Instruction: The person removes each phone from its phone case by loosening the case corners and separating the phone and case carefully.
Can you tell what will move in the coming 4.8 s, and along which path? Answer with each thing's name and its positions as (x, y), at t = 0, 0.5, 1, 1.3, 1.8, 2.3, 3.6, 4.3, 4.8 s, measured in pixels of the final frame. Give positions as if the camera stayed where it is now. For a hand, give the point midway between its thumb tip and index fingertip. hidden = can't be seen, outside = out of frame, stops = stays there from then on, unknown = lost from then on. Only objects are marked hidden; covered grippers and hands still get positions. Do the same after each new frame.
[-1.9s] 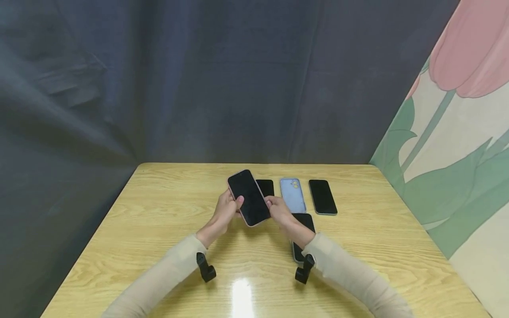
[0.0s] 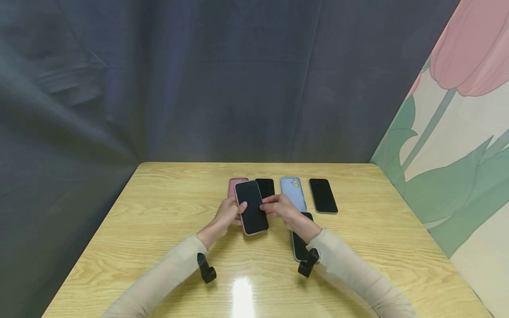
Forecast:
black smartphone: (251, 208) (252, 207) (252, 208) (253, 207) (255, 210) (255, 210) (265, 213) (268, 225) (267, 236)
pink phone case: (251, 208) (251, 207) (252, 208) (252, 207) (254, 210) (254, 210) (241, 210) (236, 208) (235, 210)
left hand: (252, 201) (252, 200) (252, 202) (252, 204) (254, 205) (253, 205) (243, 207) (235, 206) (233, 206)
right hand: (267, 205) (267, 203) (267, 202) (268, 202) (268, 199) (268, 201) (279, 204) (283, 214) (282, 224)

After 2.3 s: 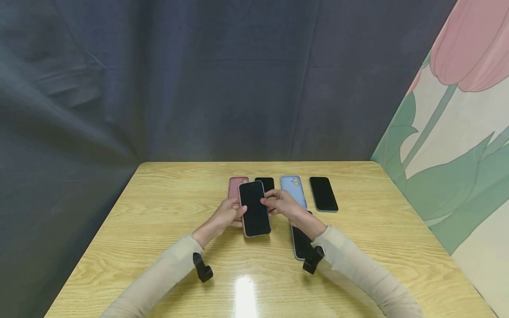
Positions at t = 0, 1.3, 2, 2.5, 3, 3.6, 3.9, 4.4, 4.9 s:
black smartphone: (254, 208) (265, 212) (268, 224) (267, 235) (267, 237) stops
pink phone case: (254, 209) (241, 209) (236, 207) (235, 209) (235, 210) (237, 211) (237, 212) (234, 215) (234, 218)
left hand: (253, 204) (243, 206) (235, 205) (233, 206) (235, 208) (236, 207) (235, 208) (232, 211) (231, 212)
right hand: (268, 200) (279, 203) (283, 212) (282, 223) (281, 224) (283, 224) (283, 224) (283, 224) (287, 218)

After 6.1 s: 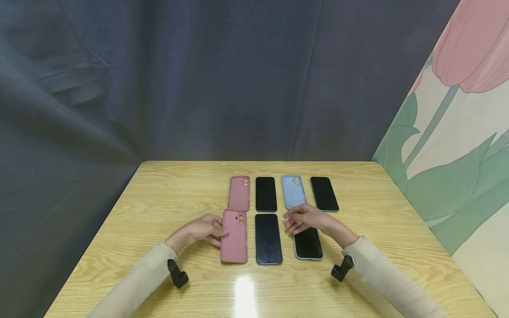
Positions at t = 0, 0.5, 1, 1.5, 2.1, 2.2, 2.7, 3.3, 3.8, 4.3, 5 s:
black smartphone: (306, 235) (306, 235) (306, 235) (306, 235) (306, 235) (306, 235) (305, 234) (305, 234) (304, 235) (301, 233) (297, 226)
light blue phone case: (306, 235) (306, 235) (306, 235) (306, 235) (306, 235) (306, 235) (305, 234) (305, 234) (304, 235) (301, 234) (297, 227)
left hand: (233, 232) (233, 232) (231, 233) (229, 227) (239, 222) (241, 222) (249, 221) (249, 221) (250, 221) (249, 221) (253, 220)
right hand: (293, 218) (293, 218) (292, 218) (295, 216) (312, 214) (314, 215) (314, 220) (314, 219) (312, 217) (312, 212) (308, 203)

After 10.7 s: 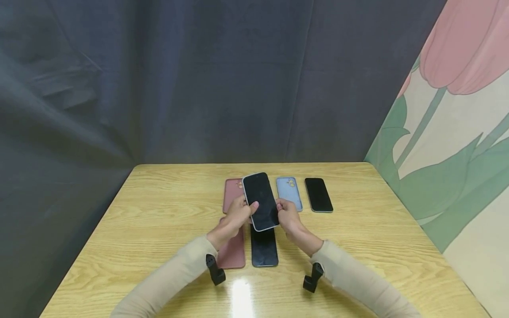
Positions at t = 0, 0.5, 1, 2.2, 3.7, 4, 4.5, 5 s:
black smartphone: (261, 201) (256, 200) (256, 206) (259, 209) (261, 209) (264, 211) (274, 211) (288, 215)
light blue phone case: (261, 201) (256, 200) (256, 206) (259, 209) stops
left hand: (264, 200) (258, 199) (257, 205) (262, 207) (262, 210) (263, 211) (260, 211) (259, 212)
right hand: (280, 209) (274, 205) (273, 209) (277, 208) (276, 206) (278, 207) (289, 206) (303, 210)

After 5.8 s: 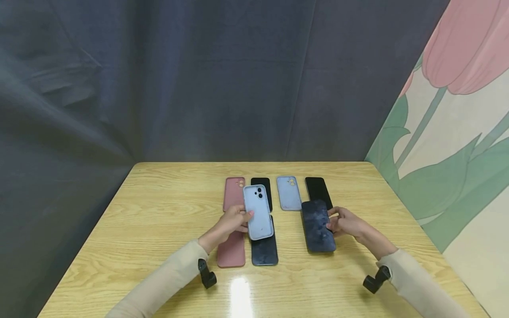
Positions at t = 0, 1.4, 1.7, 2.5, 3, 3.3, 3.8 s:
black smartphone: (318, 226) (330, 236) stops
light blue phone case: (258, 212) (260, 213) (260, 213) (260, 214) (261, 214) (262, 214) (272, 217)
left hand: (259, 212) (261, 213) (262, 214) (261, 214) (262, 214) (264, 214) (275, 216)
right hand: (335, 223) (346, 231) (346, 230) (347, 230) (346, 226) (338, 221) (328, 215)

